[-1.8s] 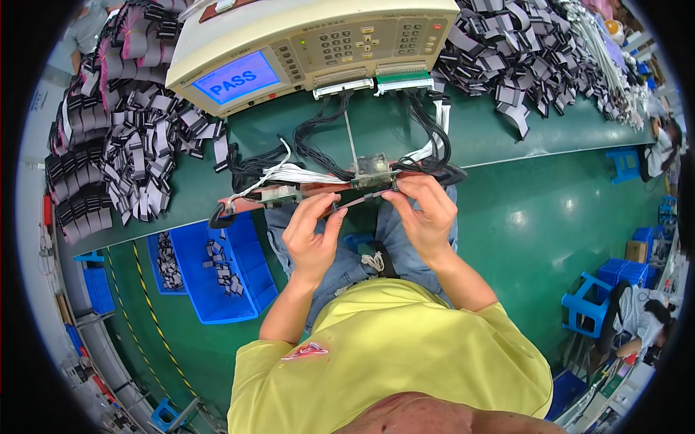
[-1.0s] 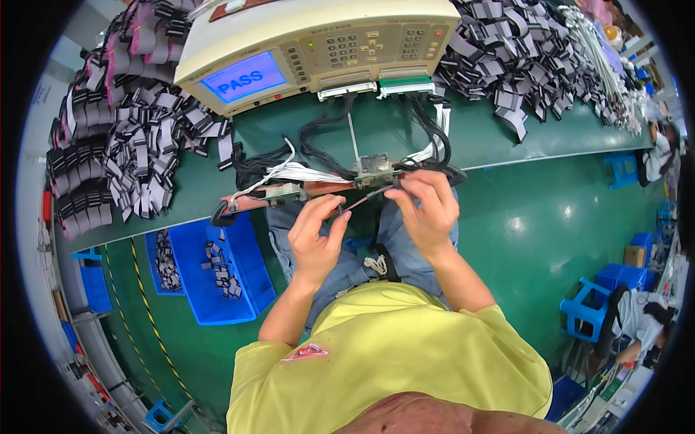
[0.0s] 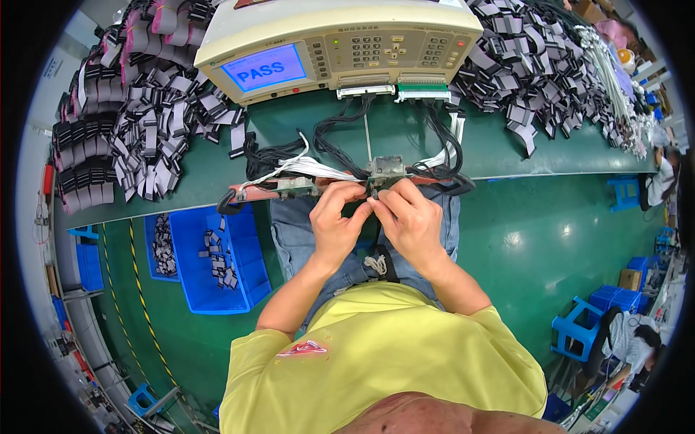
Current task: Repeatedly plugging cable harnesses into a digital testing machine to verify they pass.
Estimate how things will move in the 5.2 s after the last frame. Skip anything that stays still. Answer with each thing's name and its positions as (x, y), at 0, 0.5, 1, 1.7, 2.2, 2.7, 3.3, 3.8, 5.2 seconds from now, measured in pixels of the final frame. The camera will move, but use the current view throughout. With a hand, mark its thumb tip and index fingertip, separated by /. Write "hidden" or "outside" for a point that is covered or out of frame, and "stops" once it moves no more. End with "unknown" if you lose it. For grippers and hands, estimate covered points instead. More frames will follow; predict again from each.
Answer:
short grey ribbon cable with black connectors: (371, 195) (370, 196) (370, 198) (369, 199) (371, 199) (375, 197) (378, 188) (387, 197) (381, 186)
left hand: (370, 201)/(361, 190) (368, 201)/(360, 190) (368, 202)/(361, 194) (367, 203)/(361, 195) (367, 203)/(364, 194) (370, 202)/(365, 192) (370, 192)/(364, 184) (250, 167)/(242, 157) (226, 145)/(225, 141)
right hand: (374, 201)/(381, 198) (373, 200)/(380, 197) (372, 203)/(380, 199) (373, 203)/(379, 198) (373, 204)/(381, 198) (377, 203)/(381, 197) (375, 190)/(391, 192) (388, 205)/(397, 194) (378, 197)/(393, 201)

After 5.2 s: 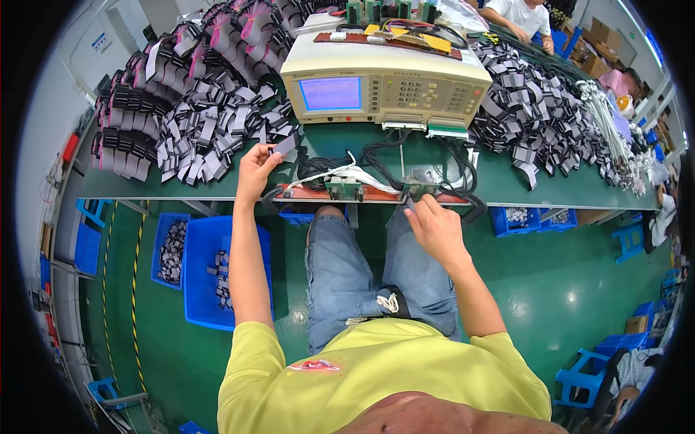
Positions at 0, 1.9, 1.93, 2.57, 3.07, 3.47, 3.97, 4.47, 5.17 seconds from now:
short grey ribbon cable with black connectors: (285, 146) (318, 204) (337, 215) (400, 253) (403, 246) (415, 217) (412, 203) stops
left hand: (279, 153)/(277, 150) (289, 230)/(290, 212) (308, 240)/(308, 222) (378, 268)/(380, 255) (382, 255)/(384, 244) (396, 224)/(390, 215) (392, 212)/(387, 196) stops
right hand: (407, 213)/(420, 217) (427, 247)/(434, 227) (424, 248)/(430, 223) (398, 264)/(402, 231) (413, 251)/(415, 226) (429, 224)/(437, 215) (429, 207)/(440, 198) (427, 207)/(439, 199) (425, 201)/(438, 195)

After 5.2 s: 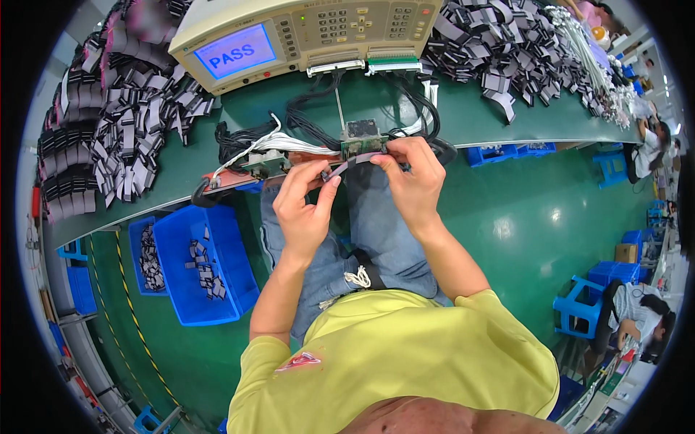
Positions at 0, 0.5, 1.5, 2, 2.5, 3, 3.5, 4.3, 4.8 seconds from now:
short grey ribbon cable with black connectors: (353, 162) (348, 179) (350, 164) (350, 162) (364, 168) (365, 165) (363, 166) (357, 154) (485, 127)
short grey ribbon cable with black connectors: hidden hidden hidden hidden (183, 125) (188, 124) (178, 140) (173, 140) (170, 148)
left hand: (336, 179)/(326, 163) (343, 182)/(338, 166) (350, 167)/(342, 165) (348, 170)/(338, 172) (200, 132)/(178, 126) (194, 130)/(183, 137) (178, 135)/(175, 140) (171, 141)/(172, 143) (169, 147)/(167, 155)
right hand: (377, 156)/(392, 147) (346, 194)/(358, 167) (355, 166)/(361, 163) (352, 162)/(367, 160) (371, 172)/(380, 163) (368, 171)/(375, 163) (367, 171)/(374, 165) (345, 177)/(360, 174) (486, 128)/(495, 138)

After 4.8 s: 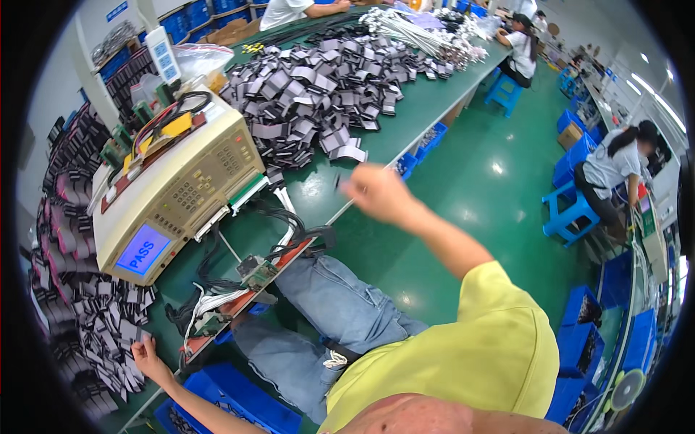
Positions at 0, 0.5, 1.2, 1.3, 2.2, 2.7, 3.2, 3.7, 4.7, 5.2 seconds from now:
short grey ribbon cable with black connectors: (144, 337) (147, 333) (148, 342) (147, 343) (148, 349) (148, 348) (148, 348) (148, 348) (148, 350) (146, 356)
heap of grey ribbon cables: (315, 95) (315, 95) (313, 95) (310, 96) (300, 99) (303, 89) (305, 92) (303, 90) (303, 88) (296, 98)
right hand: (344, 188)/(358, 187) (361, 75)/(367, 53) (364, 98)/(387, 75) (363, 94)/(386, 71) (369, 76)/(383, 63) (350, 142)/(355, 111) (369, 116)/(367, 94) (349, 141)/(352, 105) (367, 98)/(365, 77) (397, 79)/(394, 67)

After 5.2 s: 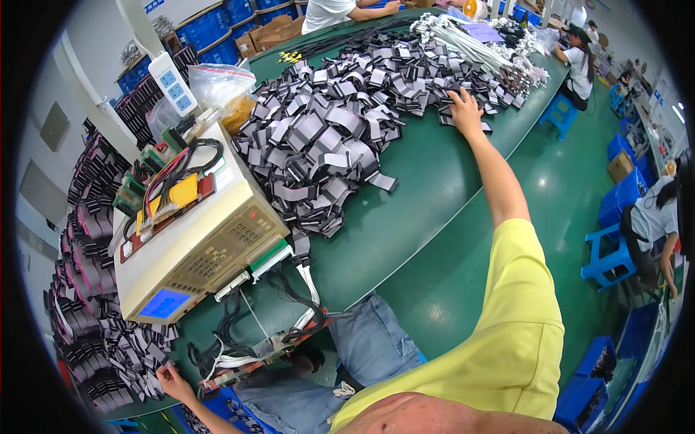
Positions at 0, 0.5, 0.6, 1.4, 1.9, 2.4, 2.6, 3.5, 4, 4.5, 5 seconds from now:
short grey ribbon cable with black connectors: (167, 367) (169, 357) (169, 362) (173, 361) (172, 361) (172, 357) (171, 356) hidden hidden hidden (174, 354)
heap of grey ribbon cables: (337, 122) (344, 112) (338, 114) (329, 116) (330, 108) (325, 111) (324, 113) (330, 144) stops
left hand: (167, 360)/(170, 367) (169, 357)/(171, 362) (169, 358)/(171, 363) (173, 357)/(173, 361) (173, 356)/(174, 361) (173, 355)/(174, 361) (172, 354)/(173, 360) (173, 340)/(173, 346) (175, 338)/(174, 341) (172, 343)/(172, 346) (172, 351)/(173, 354)
right hand: (454, 106)/(451, 91) (437, 113)/(445, 91) (403, 132)/(410, 96) (333, 174)/(316, 143) (308, 139)/(290, 116) (340, 211)/(329, 161) (335, 238)/(320, 194) (390, 117)/(404, 103) (382, 142)/(394, 124) (371, 152)/(385, 149) (364, 176)/(372, 157)

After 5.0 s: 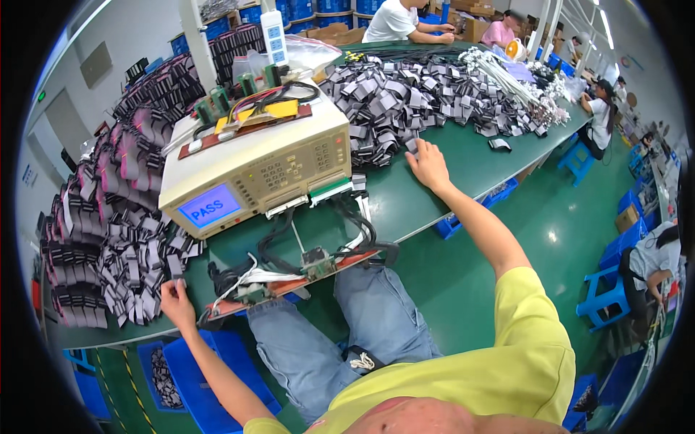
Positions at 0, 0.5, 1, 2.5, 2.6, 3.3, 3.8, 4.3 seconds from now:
short grey ribbon cable with black connectors: (177, 285) (147, 373) (334, 336) (323, 317) (324, 317) (323, 286) (316, 285) (316, 286)
left hand: (177, 281)/(176, 285) (152, 373)/(152, 370) (320, 346)/(315, 341) (332, 330)/(329, 313) (330, 329)/(326, 310) (317, 301)/(305, 292) (307, 296)/(293, 283) (308, 296)/(294, 284)
right hand: (407, 154)/(416, 140) (403, 161)/(408, 149) (408, 156)/(416, 151) (337, 323)/(338, 318) (341, 322)/(341, 317) (343, 278)/(346, 264) (336, 275)/(342, 267) (337, 275)/(342, 267)

